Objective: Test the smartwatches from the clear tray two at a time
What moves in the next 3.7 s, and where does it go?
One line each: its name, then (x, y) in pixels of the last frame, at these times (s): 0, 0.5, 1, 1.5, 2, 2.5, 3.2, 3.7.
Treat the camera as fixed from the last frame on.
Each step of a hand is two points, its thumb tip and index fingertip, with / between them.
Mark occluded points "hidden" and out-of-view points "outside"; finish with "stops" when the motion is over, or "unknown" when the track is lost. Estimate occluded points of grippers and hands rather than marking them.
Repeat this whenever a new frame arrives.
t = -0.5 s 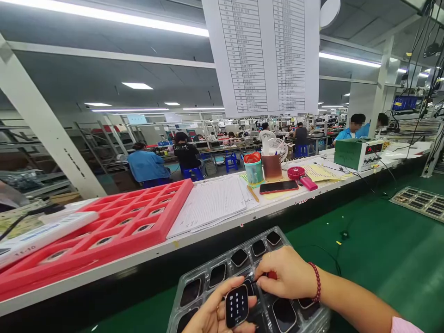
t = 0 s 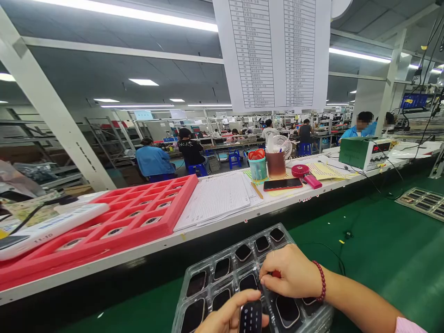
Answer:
pink-cased smartwatch: hidden hidden (240, 307) (238, 311) (222, 301) (224, 300) (223, 311) (227, 303)
smartwatch with red screen: (275, 275) (277, 274) (277, 278) (278, 266) stops
right hand: (264, 279)/(263, 283) (264, 279)/(262, 283) (264, 282)/(261, 291) (267, 269)/(268, 277) (264, 271)/(266, 280) stops

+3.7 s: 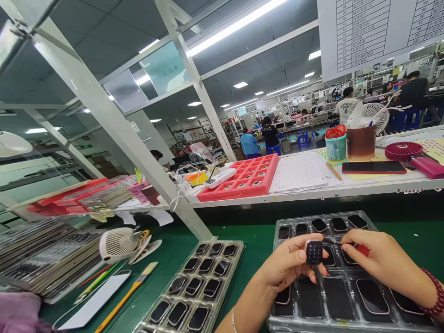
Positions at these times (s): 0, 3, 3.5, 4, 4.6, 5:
pink-cased smartwatch: (314, 253) hidden hidden (328, 263) (325, 261) (332, 283)
smartwatch with red screen: (361, 250) (356, 253) (356, 253) (356, 253) (360, 255) (359, 259)
right hand: (344, 245)/(344, 252) (341, 254)/(338, 253) (341, 255)/(338, 255) (344, 250)/(343, 254) (344, 253)/(343, 259) (344, 254)/(347, 263)

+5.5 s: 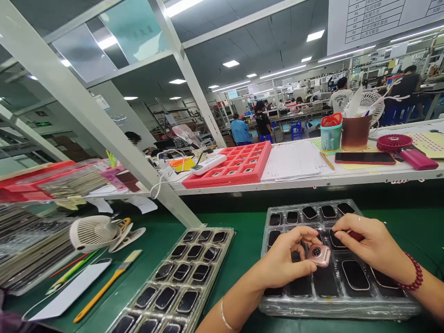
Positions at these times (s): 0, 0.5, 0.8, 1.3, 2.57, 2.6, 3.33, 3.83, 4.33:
pink-cased smartwatch: (319, 255) (315, 246) (315, 245) (333, 285) (327, 246) (326, 246) (326, 245) (327, 244) (315, 247)
smartwatch with red screen: (354, 235) (347, 240) (347, 240) (345, 238) (344, 239) (344, 239) (344, 238) (345, 238) hidden
left hand: (320, 273)/(320, 237) (313, 248)/(320, 228) (312, 248)/(321, 228) (324, 287)/(344, 283) (313, 246)/(319, 229) (313, 246)/(319, 228) (314, 247)/(321, 229) (315, 248)/(322, 230) (317, 253)/(323, 230)

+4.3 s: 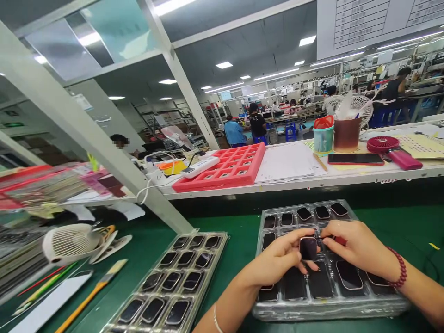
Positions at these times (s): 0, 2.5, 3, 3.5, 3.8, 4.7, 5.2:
pink-cased smartwatch: (308, 248) hidden hidden hidden outside stops
orange-brown pen: hidden (333, 147) (292, 179) (306, 117) (283, 215) (371, 191) (351, 205)
white paper log sheet: (285, 161) (285, 161) (279, 160) (281, 117) (238, 153) (338, 263) (327, 277)
right hand: (326, 238)/(323, 243) (327, 158)/(326, 153) (293, 176)/(290, 171) (302, 127)/(303, 123) (292, 188)/(290, 187) (361, 204)/(355, 201) unknown

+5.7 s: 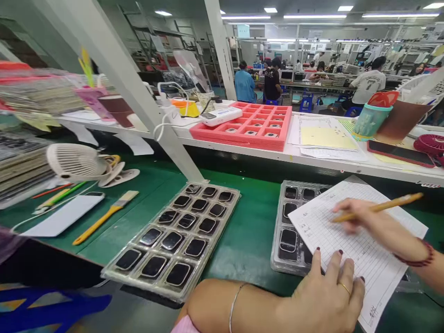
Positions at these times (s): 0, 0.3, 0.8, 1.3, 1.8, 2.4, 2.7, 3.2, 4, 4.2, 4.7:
orange-brown pen: (363, 212) (345, 219) (346, 222) (360, 216) (346, 224) (345, 227) stops
white paper log sheet: (357, 245) (352, 240) stops
left hand: (358, 304)/(361, 279) (356, 291)/(358, 278) (356, 290)/(353, 276) (352, 297)/(357, 283) (352, 296)/(356, 281) (351, 296)/(356, 283) (351, 297)/(356, 283) (352, 297)/(356, 282) (352, 300)/(357, 284) (352, 296)/(357, 281) (351, 303)/(358, 287)

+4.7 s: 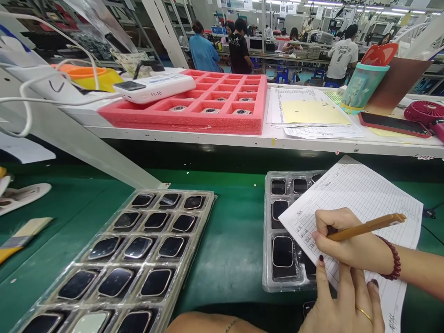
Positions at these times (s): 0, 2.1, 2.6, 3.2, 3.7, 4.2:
orange-brown pen: (361, 228) hidden (407, 271) (396, 269) (412, 228) (409, 208)
white paper log sheet: (354, 235) (344, 247) (334, 250) (338, 246) (339, 247) (334, 249)
left hand: (363, 305)/(367, 285) (353, 294)/(358, 271) (349, 287)/(352, 271) (350, 286)/(350, 271) (348, 289)/(351, 270) (350, 323)/(352, 272)

